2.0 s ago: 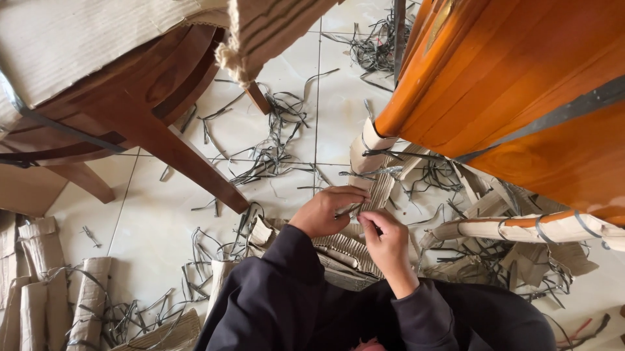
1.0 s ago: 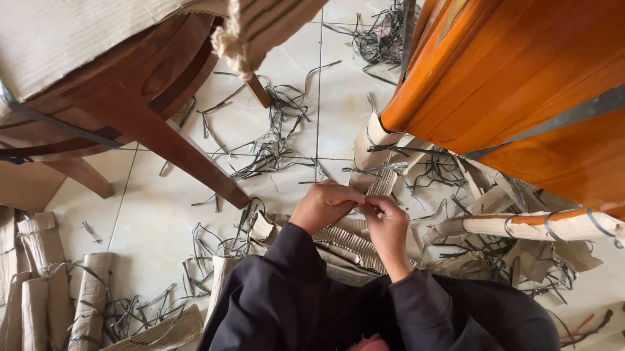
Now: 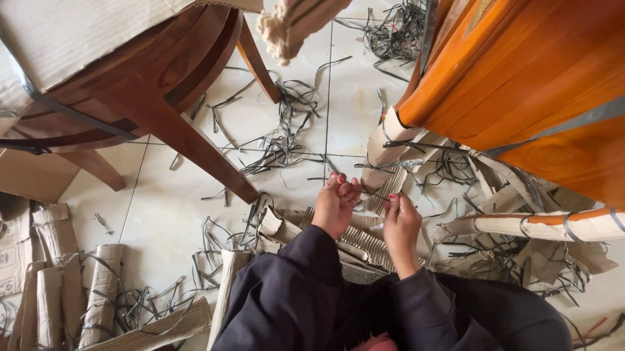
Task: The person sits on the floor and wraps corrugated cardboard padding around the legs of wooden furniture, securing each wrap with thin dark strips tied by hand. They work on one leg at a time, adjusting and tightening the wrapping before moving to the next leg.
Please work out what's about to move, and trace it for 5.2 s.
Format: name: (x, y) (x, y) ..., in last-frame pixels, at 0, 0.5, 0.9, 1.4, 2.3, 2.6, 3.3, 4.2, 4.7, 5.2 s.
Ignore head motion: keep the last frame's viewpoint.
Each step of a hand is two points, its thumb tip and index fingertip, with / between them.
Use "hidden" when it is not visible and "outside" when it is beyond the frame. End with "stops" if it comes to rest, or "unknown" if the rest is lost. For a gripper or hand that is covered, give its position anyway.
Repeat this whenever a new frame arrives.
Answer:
thin dark tying strip: (369, 192) (382, 177) (397, 177) (385, 191) (388, 188) (381, 186) (383, 186) (386, 184) (388, 182) (378, 182)
left hand: (330, 175)/(339, 181) (339, 176)/(344, 184) (381, 188)/(387, 189) (386, 189)/(380, 189) (383, 190)/(380, 189) (381, 194)/(377, 191) (377, 192)/(377, 190) (373, 189)/(376, 192) (362, 185)/(369, 189) (331, 187)/(341, 180)
right hand: (391, 191)/(384, 202) (395, 170)/(393, 172) (406, 180)/(400, 193) (381, 209)/(377, 223) (392, 184)/(391, 183) (383, 190)/(384, 184) (380, 190)/(391, 183) (391, 190)/(394, 190) (404, 179)/(406, 181) (398, 188)/(401, 184)

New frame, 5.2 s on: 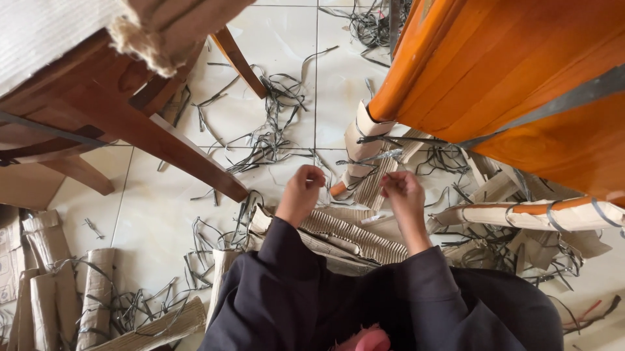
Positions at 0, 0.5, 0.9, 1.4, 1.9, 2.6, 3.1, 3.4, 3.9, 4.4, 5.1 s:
thin dark tying strip: (250, 205) (250, 205) (250, 205) (238, 213) (307, 203) (383, 223) (383, 192) (378, 189) (371, 166) (357, 189) (348, 205)
left hand: (315, 185)/(326, 178) (306, 186)/(320, 183) (341, 257)/(335, 255) (309, 257)/(307, 253) (336, 259)/(334, 249) (356, 213)/(358, 186) (337, 186)/(335, 174) (343, 189)/(346, 186) (347, 178)/(353, 160) (340, 193)/(342, 194) (340, 221)/(346, 220)
right hand: (383, 183)/(386, 178) (337, 242)/(335, 231) (329, 243)/(320, 237) (253, 215)/(223, 217) (305, 211)/(303, 207) (385, 230)/(384, 227) (426, 197)/(423, 196) (409, 201)/(404, 198) (384, 171)/(382, 169) (372, 184)/(371, 185) (345, 207)/(341, 208)

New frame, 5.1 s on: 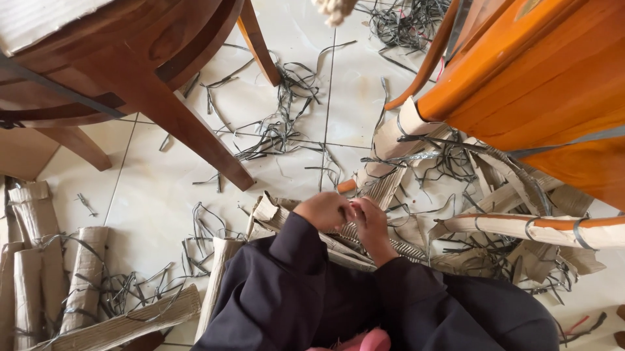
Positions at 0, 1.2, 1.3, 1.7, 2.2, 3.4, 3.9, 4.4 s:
thin dark tying strip: (353, 202) (373, 201) (374, 202) (373, 205) (379, 200) (373, 194) (368, 199) (367, 199)
left hand: (345, 217)/(351, 217) (375, 188)/(376, 191) (377, 187)/(377, 192) (365, 202)/(381, 197) (373, 195)/(381, 197) (370, 205)/(373, 205) (364, 208)/(363, 206) (367, 214)/(372, 212)
right hand: (353, 203)/(349, 204) (378, 215)/(364, 216) (378, 215)/(363, 216) (382, 212)/(371, 213) (380, 202)/(381, 196) (380, 194)/(379, 183) (371, 198)/(376, 196) (378, 192)/(382, 198)

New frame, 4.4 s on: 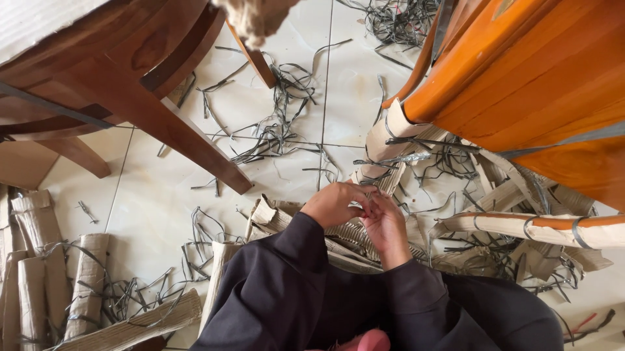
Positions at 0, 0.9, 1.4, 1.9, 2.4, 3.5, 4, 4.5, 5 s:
thin dark tying strip: (365, 200) (357, 188) (357, 192) (361, 196) (363, 191) (352, 189) (371, 184) (372, 181) (361, 192)
left hand: (365, 216)/(370, 214) (337, 162)/(344, 167) (352, 179)/(352, 186) (359, 202)/(357, 193) (361, 191)/(355, 194) (336, 175)/(341, 174) (352, 180)/(357, 180) (355, 182)/(360, 183) (353, 192)/(360, 193)
right hand: (376, 193)/(381, 199) (392, 197)/(378, 204) (366, 205)/(356, 219) (372, 203)/(360, 216) (373, 202)/(359, 214) (370, 205)/(358, 212) (388, 183)/(385, 184) (381, 171)/(377, 169) (363, 210)/(361, 209)

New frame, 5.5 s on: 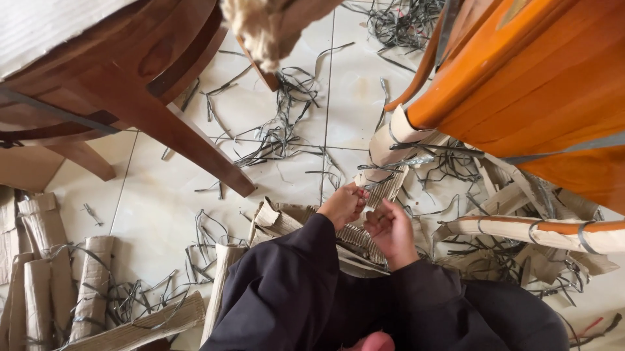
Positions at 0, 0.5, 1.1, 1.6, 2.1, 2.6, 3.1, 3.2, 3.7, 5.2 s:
left hand: (358, 192)/(365, 194) (360, 192)/(361, 189) (371, 188)/(373, 194) (373, 187)/(370, 188) (371, 189)/(370, 189) (374, 192)/(366, 192) (369, 193)/(362, 195) (368, 195)/(361, 196) (369, 198)/(362, 196) (341, 191)/(343, 185)
right hand: (385, 197)/(387, 215) (392, 175)/(399, 189) (381, 201)/(385, 217) (375, 208)/(375, 210) (371, 193)/(369, 191) (369, 198)/(372, 197) (378, 193)/(375, 189) (375, 191)/(374, 188) (377, 191)/(381, 185) (391, 205)/(394, 202)

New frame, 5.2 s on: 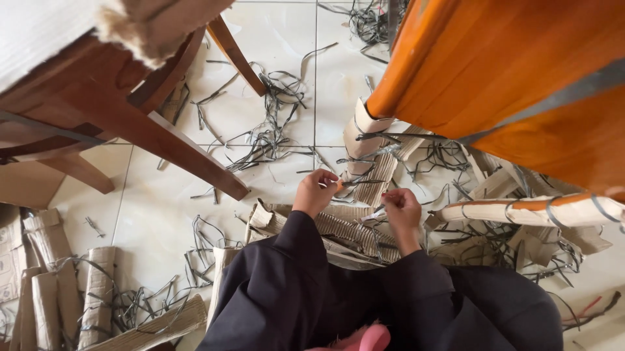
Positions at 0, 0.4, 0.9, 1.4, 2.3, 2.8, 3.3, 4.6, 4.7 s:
orange wooden side table: (508, 83) (508, 83) (508, 83) (600, 7) outside outside outside (541, 124) (527, 129)
thin dark tying strip: (359, 182) (343, 183) (346, 177) (352, 166) (453, 227) (523, 263) (517, 258) hidden hidden
left hand: (335, 188)/(336, 182) (318, 183)/(330, 184) (332, 168)/(342, 154) (348, 172)/(349, 143) (464, 239)/(449, 210) (484, 262)/(472, 216) (452, 250)/(461, 214) (409, 150)/(411, 138) (412, 161)/(416, 150)
right hand: (385, 198)/(388, 195) (382, 209)/(381, 205) (443, 146)/(399, 133) (480, 109)/(407, 116) outside/(610, 130) outside outside (485, 240)/(490, 248) (484, 239)/(494, 248)

